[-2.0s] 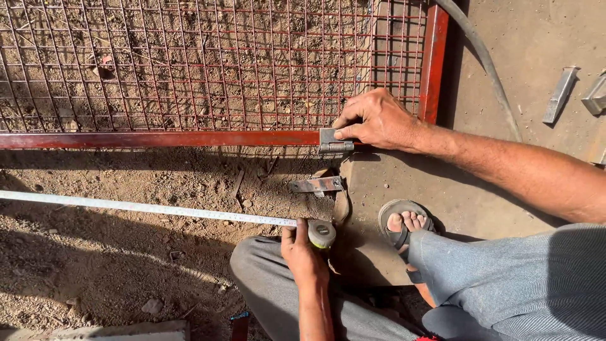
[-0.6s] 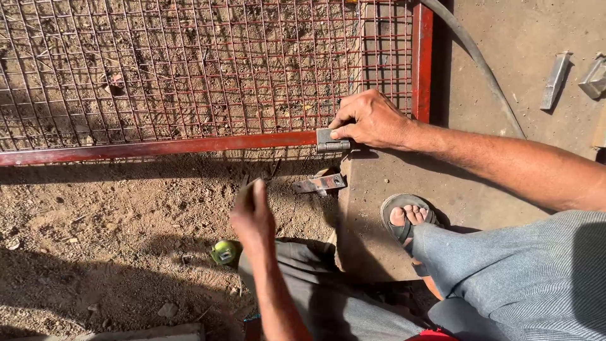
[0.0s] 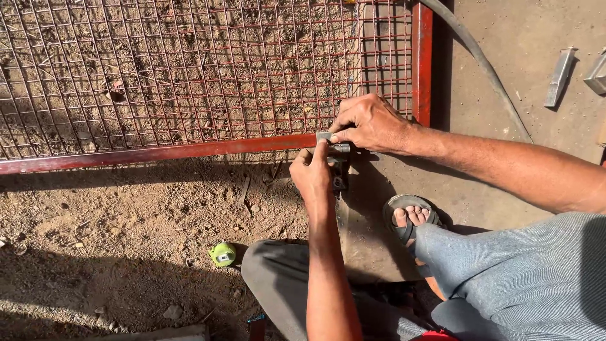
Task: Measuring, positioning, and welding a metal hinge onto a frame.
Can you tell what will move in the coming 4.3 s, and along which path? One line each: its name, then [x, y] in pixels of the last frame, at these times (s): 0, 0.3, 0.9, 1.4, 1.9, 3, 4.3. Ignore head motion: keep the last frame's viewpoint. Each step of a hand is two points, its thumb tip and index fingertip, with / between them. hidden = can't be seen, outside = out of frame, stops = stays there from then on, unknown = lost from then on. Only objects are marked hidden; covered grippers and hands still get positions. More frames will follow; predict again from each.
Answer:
steel butt hinge: [332, 144] [331, 145] [330, 148] [330, 148] [328, 133] stops
left hand: [323, 140]/[326, 154] [320, 141]/[326, 153] [320, 141]/[325, 154] [317, 144]/[323, 155] [317, 128]/[316, 135] [323, 140]/[322, 133] [324, 137]/[324, 132]
right hand: [335, 141]/[334, 132] [334, 145]/[334, 133] [334, 146]/[333, 133] [333, 147]/[335, 136] [332, 128]/[326, 120] [327, 123]/[322, 117] [329, 118]/[331, 111]

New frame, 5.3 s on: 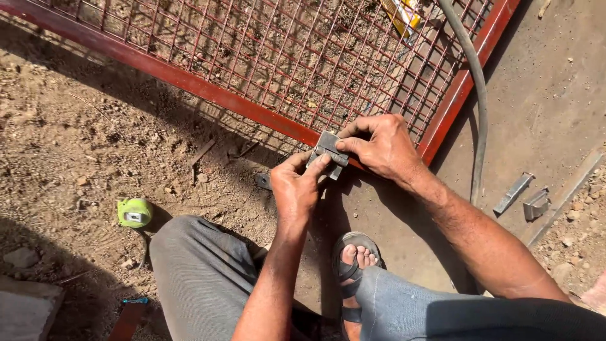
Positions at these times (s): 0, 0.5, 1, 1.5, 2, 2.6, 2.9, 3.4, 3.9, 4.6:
steel butt hinge: [330, 153] [329, 155] [329, 156] [327, 158] [325, 160] [325, 160] [322, 164] [331, 186] [301, 164] [312, 160]
short grey metal bar: [513, 193] [513, 193] [513, 193] [513, 193] [513, 193] [513, 193] [513, 193] [513, 193] [513, 193] [520, 206]
left hand: [325, 157]/[322, 152] [325, 158]/[321, 157] [320, 152]/[317, 160] [319, 153]/[316, 161] [316, 155]/[308, 164] [320, 156]/[318, 146] [320, 156]/[323, 157] [324, 168]/[326, 170] [297, 165]/[305, 135] [305, 162]/[321, 126]
right hand: [340, 143]/[341, 135] [338, 147]/[340, 140] [339, 147]/[340, 141] [336, 147]/[336, 142] [335, 150]/[335, 146] [329, 151]/[331, 149] [330, 149]/[326, 146] [345, 172]/[350, 160] [457, 265]/[466, 272] [454, 191]/[472, 187]

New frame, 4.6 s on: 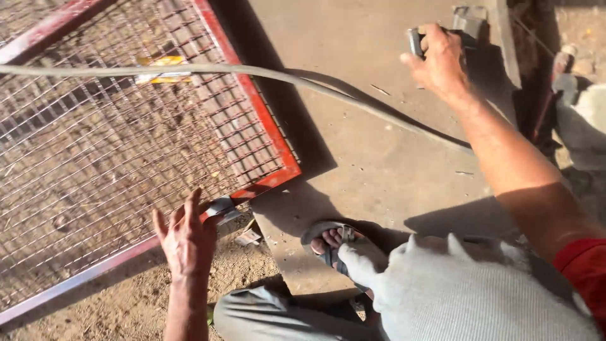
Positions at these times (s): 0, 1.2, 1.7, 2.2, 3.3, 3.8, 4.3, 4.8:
steel butt hinge: [222, 208] [214, 210] [211, 209] [219, 215] [197, 203] [199, 205] [199, 202] [189, 204]
short grey metal bar: [416, 45] hidden hidden [232, 23] hidden hidden hidden hidden
welding electrode holder with rod: [557, 76] [557, 76] [557, 76] [557, 76] hidden hidden outside outside
left hand: [220, 215]/[198, 188] [209, 216]/[192, 188] [209, 216]/[188, 188] [207, 226]/[192, 199] [186, 203]/[156, 176] [188, 205]/[156, 175] [179, 208]/[156, 173] [177, 206]/[145, 175]

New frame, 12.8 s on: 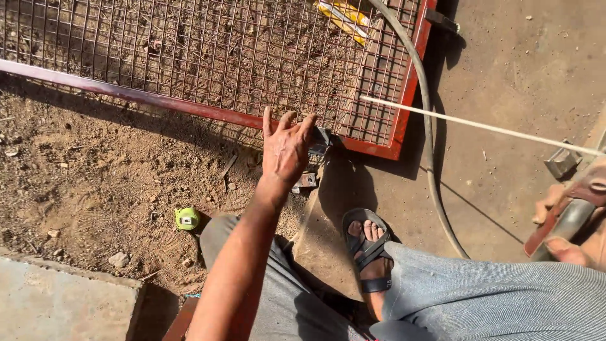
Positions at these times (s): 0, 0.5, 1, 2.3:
steel butt hinge: [319, 140] [319, 129] [330, 126] [338, 125]
welding electrode holder with rod: [573, 210] outside outside outside
left hand: [301, 135]/[312, 109] [319, 162]/[309, 131] [331, 163]/[315, 132] [340, 162]/[322, 128]

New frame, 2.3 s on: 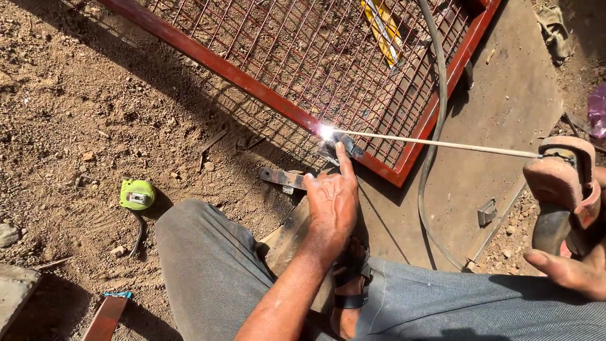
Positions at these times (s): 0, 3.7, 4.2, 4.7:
steel butt hinge: [337, 145] [325, 136] stops
flat metal brackets with holes: [283, 178] [264, 164] [254, 169] [259, 165]
left hand: [337, 183]/[334, 145] [255, 177]/[245, 172] [239, 177]/[235, 164] [250, 177]/[240, 160]

